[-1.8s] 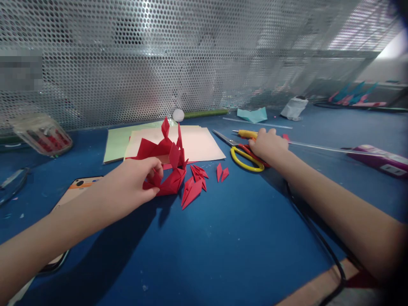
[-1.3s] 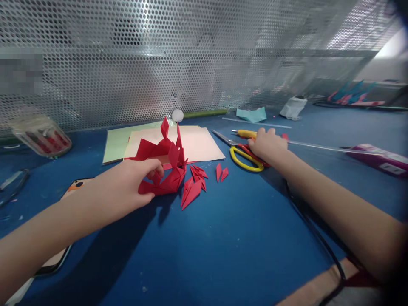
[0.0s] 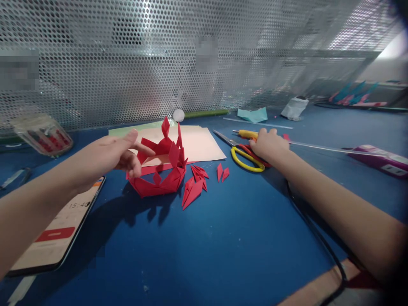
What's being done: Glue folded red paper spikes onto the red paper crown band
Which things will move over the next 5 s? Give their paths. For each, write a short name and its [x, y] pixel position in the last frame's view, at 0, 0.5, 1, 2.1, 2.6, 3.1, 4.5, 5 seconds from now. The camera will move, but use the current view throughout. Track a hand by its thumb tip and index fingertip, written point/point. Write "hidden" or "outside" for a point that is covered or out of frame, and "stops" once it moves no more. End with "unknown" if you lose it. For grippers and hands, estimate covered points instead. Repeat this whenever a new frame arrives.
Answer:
large folded red paper spike: [193, 193] [193, 193] [193, 193] [193, 193] [193, 193] [193, 193] [182, 212] [174, 201]
left hand: [145, 133]/[150, 155] [157, 176]/[164, 151] [166, 184]/[160, 184] [147, 129]/[162, 136] unknown
right hand: [251, 140]/[260, 136] [251, 140]/[260, 137] [251, 139]/[260, 137] [251, 140]/[260, 137] [251, 139]/[261, 137] [214, 143]/[210, 144] [190, 217]/[179, 223] [215, 149]/[224, 156]

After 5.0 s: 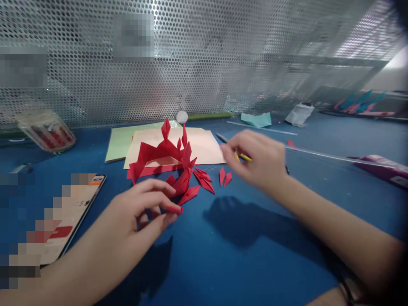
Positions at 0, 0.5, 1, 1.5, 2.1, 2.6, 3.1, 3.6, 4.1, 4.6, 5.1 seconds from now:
red paper crown: [162, 170] [144, 171] [128, 172] [161, 169] [169, 171] stops
yellow hot glue gun: [255, 140] [255, 140] [260, 134] [253, 119] [226, 174] [225, 187] [224, 191] [224, 208] [228, 182] [251, 169] [256, 175]
large folded red paper spike: [177, 206] [169, 203] [163, 201] [168, 198] [146, 167] [153, 175] [152, 175] [149, 170] [113, 135] [145, 159] [158, 162]
right hand: [220, 153]/[229, 160] [256, 155]/[276, 157] [257, 141]/[261, 145] [242, 127]/[246, 128] [211, 180]/[219, 175] [208, 187]/[217, 184] [207, 187]/[217, 185] [210, 202]/[216, 199] [229, 200]/[224, 194] [247, 182]/[268, 191] [246, 175]/[264, 177]

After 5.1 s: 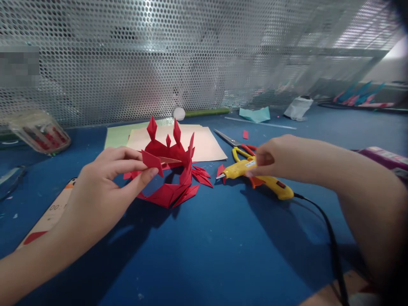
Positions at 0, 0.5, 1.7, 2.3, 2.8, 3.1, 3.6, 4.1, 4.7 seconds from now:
red paper crown: [163, 171] [163, 171] [163, 171] [163, 171] [163, 171] [163, 171] [163, 171] [161, 171] [150, 167]
yellow hot glue gun: [254, 171] [256, 172] [256, 172] [256, 172] [256, 172] [256, 172] [256, 172] [255, 171] [251, 161]
large folded red paper spike: [152, 162] [157, 169] [159, 169] [160, 169] [161, 169] [162, 170] [163, 170] [156, 173] [164, 164]
left hand: [156, 169]/[154, 176] [160, 175]/[159, 180] [163, 180]/[162, 183] [163, 180]/[164, 185] [164, 181]/[167, 185] [166, 184]/[167, 184] [165, 187]/[164, 179] [158, 202]/[151, 202] [165, 196]/[155, 182]
right hand: [244, 171]/[263, 173] [190, 204]/[175, 198] [186, 206]/[169, 192] [186, 208]/[169, 194] [187, 205]/[168, 193] [187, 205]/[168, 193] [210, 188]/[196, 189] [241, 161]/[270, 169] [245, 163]/[265, 175]

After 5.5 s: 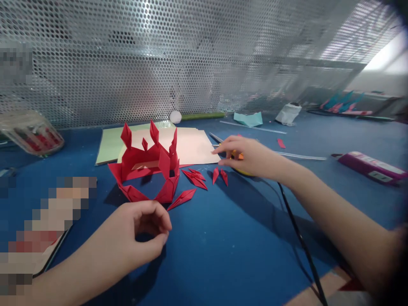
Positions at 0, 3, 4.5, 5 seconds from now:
yellow hot glue gun: [240, 159] [238, 157] [237, 137] [208, 176]
small folded red paper spike: [215, 175] [189, 211] [162, 211] [161, 210]
left hand: [166, 239]/[167, 238] [176, 246]/[151, 171] [167, 206]/[163, 208] [169, 205]/[162, 210]
right hand: [219, 162]/[214, 156] [199, 210]/[191, 215] [232, 147]/[240, 151] [206, 186]/[210, 182]

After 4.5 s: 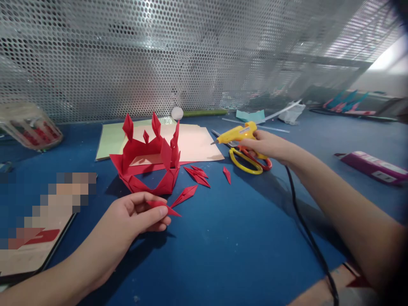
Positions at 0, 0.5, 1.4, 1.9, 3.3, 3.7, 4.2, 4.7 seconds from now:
yellow hot glue gun: [241, 134] [212, 174] [209, 174] [209, 175] [212, 175] [214, 178] [220, 179] [235, 134]
small folded red paper spike: [166, 208] [165, 207] [164, 208] [164, 208] [163, 207] [163, 207] [136, 169] [131, 164]
left hand: [171, 203]/[166, 205] [173, 202]/[165, 207] [172, 206]/[164, 207] [172, 207]/[164, 208] [172, 205]/[164, 206] [169, 204]/[162, 207] [138, 161]/[136, 164] [134, 163]/[136, 164]
right hand: [237, 144]/[245, 148] [210, 183]/[215, 179] [206, 182]/[210, 179] [207, 182]/[211, 178] [208, 181]/[213, 177] [207, 183]/[214, 179] [214, 181]/[219, 175] [229, 144]/[244, 150]

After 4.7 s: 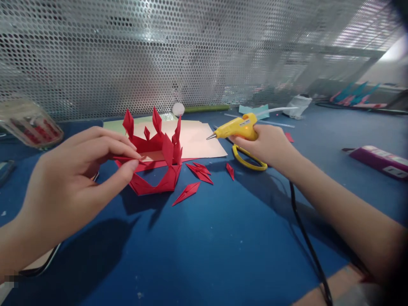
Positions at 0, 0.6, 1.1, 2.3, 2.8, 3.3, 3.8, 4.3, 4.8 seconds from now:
yellow hot glue gun: [239, 128] [235, 143] [239, 146] stops
small folded red paper spike: [131, 161] [135, 172] hidden hidden hidden [153, 184] stops
large folded red paper spike: [187, 192] [187, 192] hidden hidden hidden [187, 192] [189, 196] [186, 199] [181, 247]
left hand: [134, 159]/[136, 160] [145, 171]/[149, 174] [150, 176]/[152, 181] [153, 179]/[155, 187] [154, 178]/[158, 185] [154, 179]/[152, 157] unknown
right hand: [232, 139]/[249, 145] [233, 137]/[241, 141] [178, 222]/[166, 215] [176, 219]/[158, 202] [177, 220]/[160, 207] [186, 194]/[183, 186] [187, 201]/[185, 200] [185, 202]/[184, 202] [190, 250]/[187, 246]

